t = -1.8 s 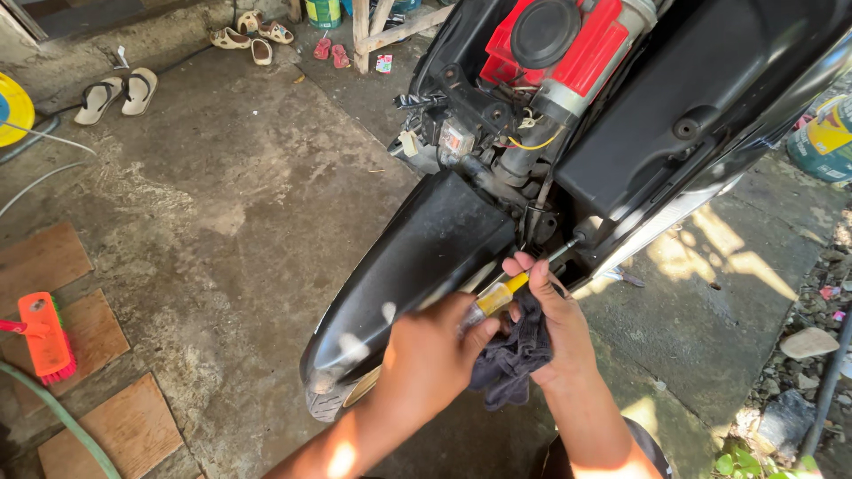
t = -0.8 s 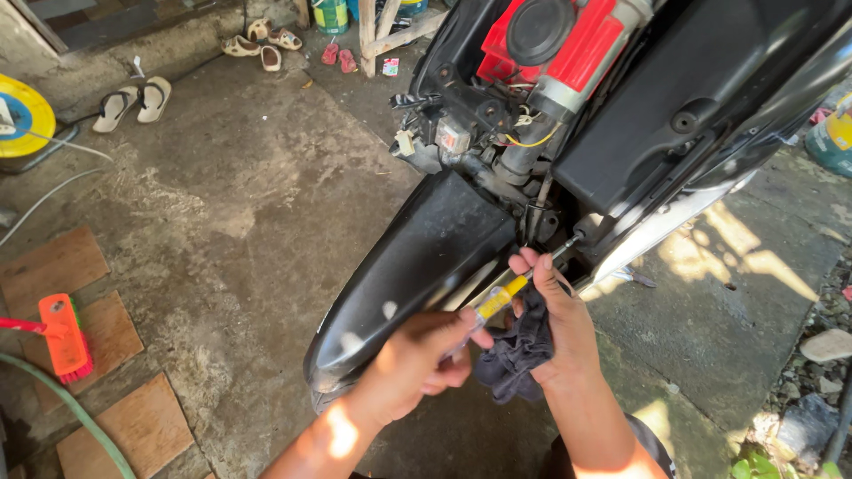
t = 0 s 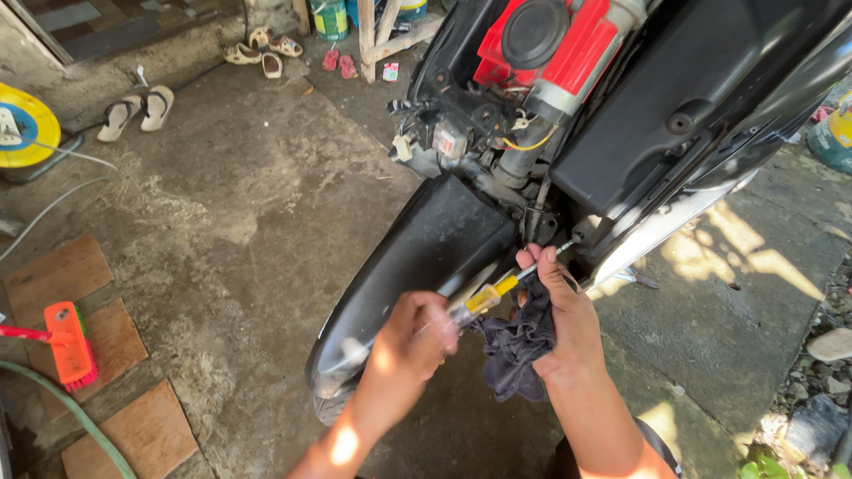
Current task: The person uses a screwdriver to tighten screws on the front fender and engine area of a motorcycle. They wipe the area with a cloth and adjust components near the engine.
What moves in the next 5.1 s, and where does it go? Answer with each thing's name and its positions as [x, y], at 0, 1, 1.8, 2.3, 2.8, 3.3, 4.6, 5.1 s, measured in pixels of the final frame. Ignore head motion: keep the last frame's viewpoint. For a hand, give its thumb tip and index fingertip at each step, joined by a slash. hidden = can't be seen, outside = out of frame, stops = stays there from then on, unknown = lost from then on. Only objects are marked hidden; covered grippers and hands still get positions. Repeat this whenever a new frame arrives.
yellow-handled screwdriver: [503, 287] [501, 293] [492, 320] [535, 415] [519, 381] [542, 327] [514, 331] [578, 329]
dark grey cloth: [516, 346] [525, 333] [526, 342] [657, 379] [621, 357] [587, 335] [550, 330] [616, 313]
left hand: [447, 323]/[449, 309] [444, 324]/[459, 350] [455, 358]/[456, 368] [538, 437]/[536, 422] [529, 394]/[520, 383] [593, 346]/[561, 316] [568, 340]/[539, 312] [624, 342]/[587, 287]
right hand: [552, 251]/[531, 247] [587, 245]/[565, 231] [575, 258]/[564, 260] [695, 308]/[680, 297] [573, 250]/[589, 235] [738, 247]/[655, 239] [670, 193]/[662, 145] unknown

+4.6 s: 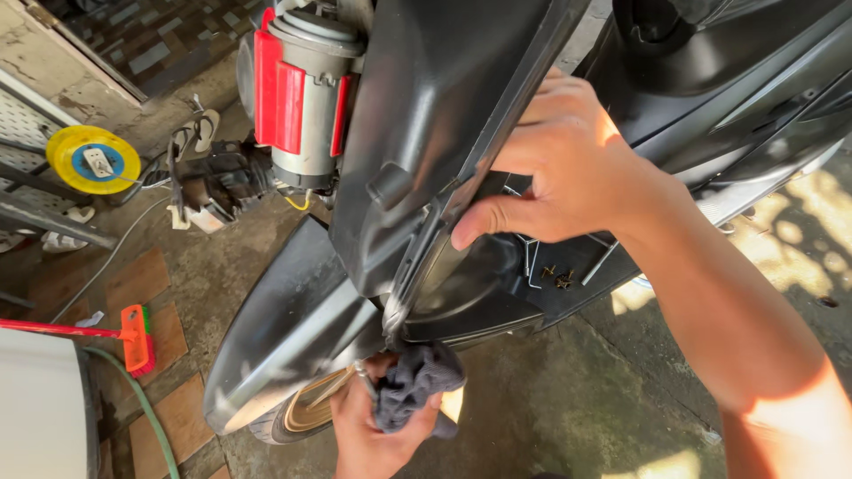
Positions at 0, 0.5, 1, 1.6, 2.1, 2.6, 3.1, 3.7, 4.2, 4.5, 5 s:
yellow-handled screwdriver: [369, 386] [429, 393] [386, 422] [326, 371] [372, 352] [375, 364] [395, 353] [408, 340] [369, 361] [375, 373] [329, 315]
dark grey cloth: [417, 385] [464, 382] [395, 432] [329, 373] [386, 351] [389, 368] [417, 364] [427, 363] [382, 369] [394, 393] [360, 364]
left hand: [439, 396]/[406, 364] [464, 419]/[446, 344] [383, 428]/[403, 391] [319, 400]/[339, 346] [385, 378]/[387, 311] [384, 392]/[401, 332] [413, 390]/[422, 330] [424, 392]/[431, 328] [367, 397]/[399, 328] [363, 421]/[406, 348] [279, 373]/[281, 313]

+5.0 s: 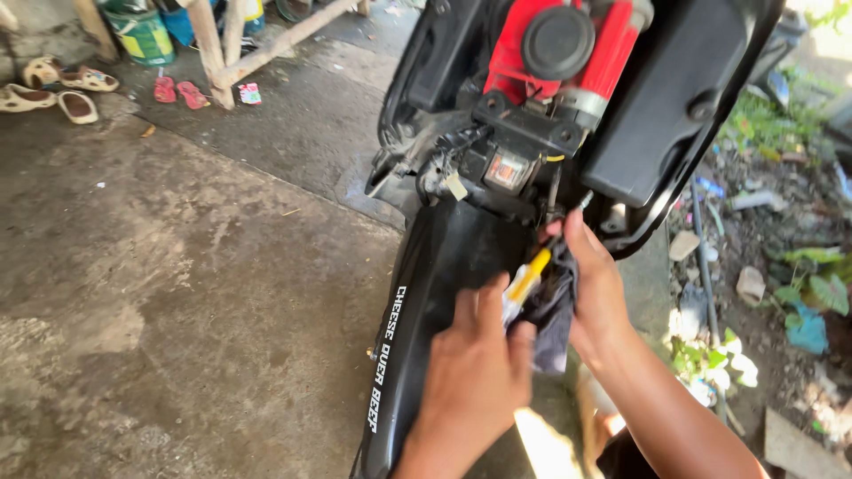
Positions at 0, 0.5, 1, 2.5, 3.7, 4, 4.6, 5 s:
yellow-handled screwdriver: [535, 267] [529, 176] [543, 158] [528, 171] [521, 166] [530, 172] [531, 174] [538, 178]
dark grey cloth: [550, 309] [532, 270] [546, 286] [553, 300] [551, 272] [548, 298] [544, 308] [548, 277]
left hand: [530, 327]/[499, 279] [523, 228]/[502, 200] [546, 186]/[520, 186] [543, 177]/[522, 188] [534, 158]/[533, 185] [540, 175]/[534, 194] [537, 192]/[511, 194] [533, 172]/[539, 206]
right hand: [571, 224]/[545, 244] [545, 177]/[513, 176] [550, 187]/[527, 189] [551, 187]/[526, 177] [552, 192]/[526, 188] [553, 181]/[523, 182] [541, 196]/[517, 186] [553, 208]/[534, 187]

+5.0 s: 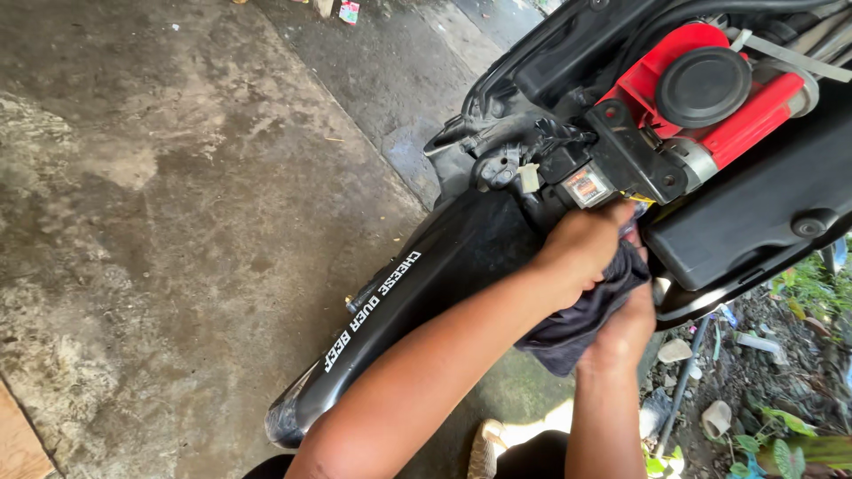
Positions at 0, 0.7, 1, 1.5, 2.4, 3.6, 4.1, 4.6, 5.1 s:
yellow-handled screwdriver: [632, 217] [614, 210] [625, 216] [615, 229] [563, 246] [631, 197] [644, 191] [642, 193] [633, 193]
dark grey cloth: [583, 317] [588, 394] [577, 356] [569, 367] [554, 307] [573, 323] [570, 324] [566, 324] [564, 326]
left hand: [631, 208]/[612, 245] [624, 232]/[600, 220] [623, 234]/[596, 228] [609, 248]/[599, 221] [530, 291]/[498, 283] [631, 217]/[596, 216] [643, 216]/[608, 209] [634, 216]/[607, 207] [631, 211]/[625, 190]
right hand: [631, 254]/[623, 223] [605, 348]/[604, 321] [620, 309]/[638, 261] [613, 309]/[613, 259] [591, 239]/[616, 205] [572, 236]/[591, 203] [573, 245]/[585, 225] [565, 248]/[580, 227] [563, 238]/[601, 197]

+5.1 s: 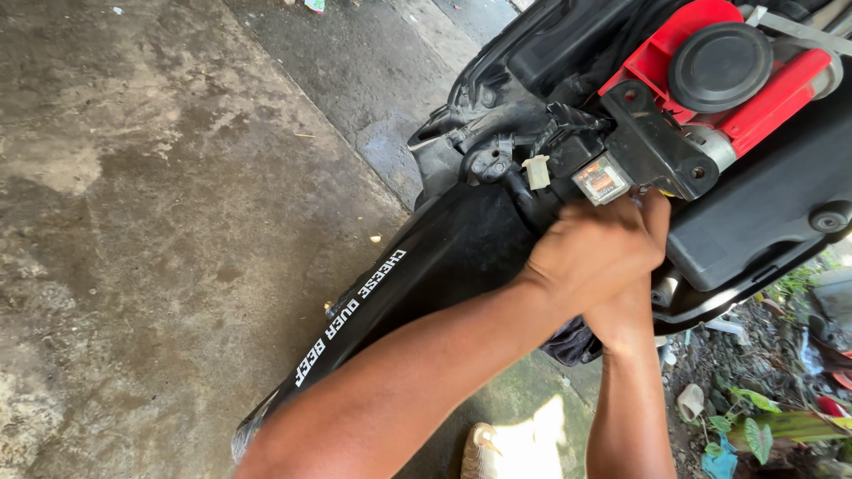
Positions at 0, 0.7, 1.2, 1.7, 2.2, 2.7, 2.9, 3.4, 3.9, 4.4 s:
yellow-handled screwdriver: [639, 197] [640, 203] [641, 207] [607, 205] [623, 210] [628, 211] [643, 217] [632, 205] [630, 211] [624, 204]
dark grey cloth: [571, 342] [555, 354] [544, 361] [558, 349] [584, 351] [574, 364] [573, 371] [541, 378] hidden hidden
left hand: [637, 216]/[629, 193] [674, 219]/[635, 229] [648, 220]/[609, 220] [635, 212]/[604, 231] [642, 221]/[609, 248] [642, 233]/[599, 245] [648, 236]/[610, 234] [642, 218]/[600, 221] [640, 235]/[603, 224] [617, 235]/[606, 213]
right hand: [565, 247]/[604, 202] [604, 236]/[590, 230] [578, 255]/[592, 231] [619, 254]/[618, 211] [653, 232]/[619, 212] [647, 234]/[609, 211] [642, 245]/[610, 229] [558, 360]/[600, 332] [575, 281]/[615, 257] [603, 204]/[585, 201]

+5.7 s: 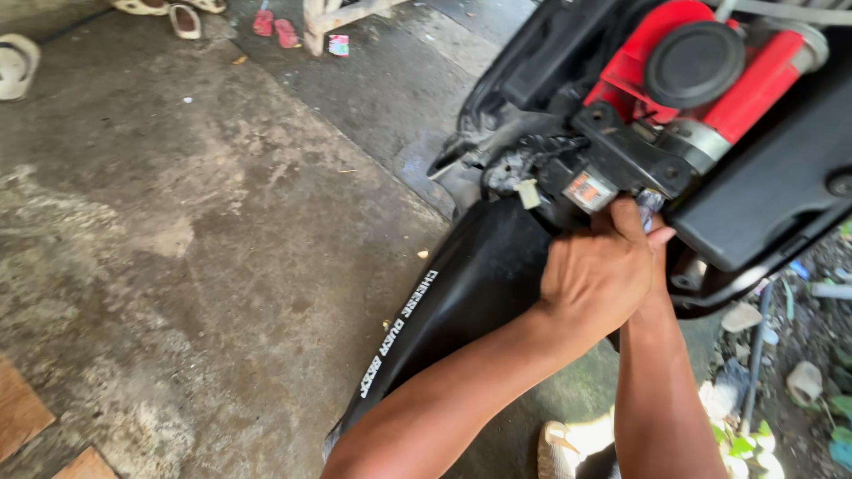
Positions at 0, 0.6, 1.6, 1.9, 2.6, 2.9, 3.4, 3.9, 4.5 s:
yellow-handled screwdriver: [650, 204] [667, 177] [659, 173] [672, 177] [661, 181] [664, 175] [665, 179] [656, 183] [643, 186]
left hand: [661, 233]/[623, 217] [679, 212]/[639, 206] [659, 208]/[616, 217] [667, 211]/[617, 228] [666, 217]/[614, 214] [670, 216]/[620, 215] [671, 227]/[624, 215] [665, 225]/[623, 193] [653, 229]/[625, 210]
right hand: [649, 213]/[620, 199] [651, 198]/[614, 184] [639, 181]/[598, 181] [654, 185]/[610, 170] [658, 190]/[617, 173] [664, 191]/[619, 172] [647, 188]/[619, 177] [649, 195]/[616, 176] [628, 183]/[614, 190]

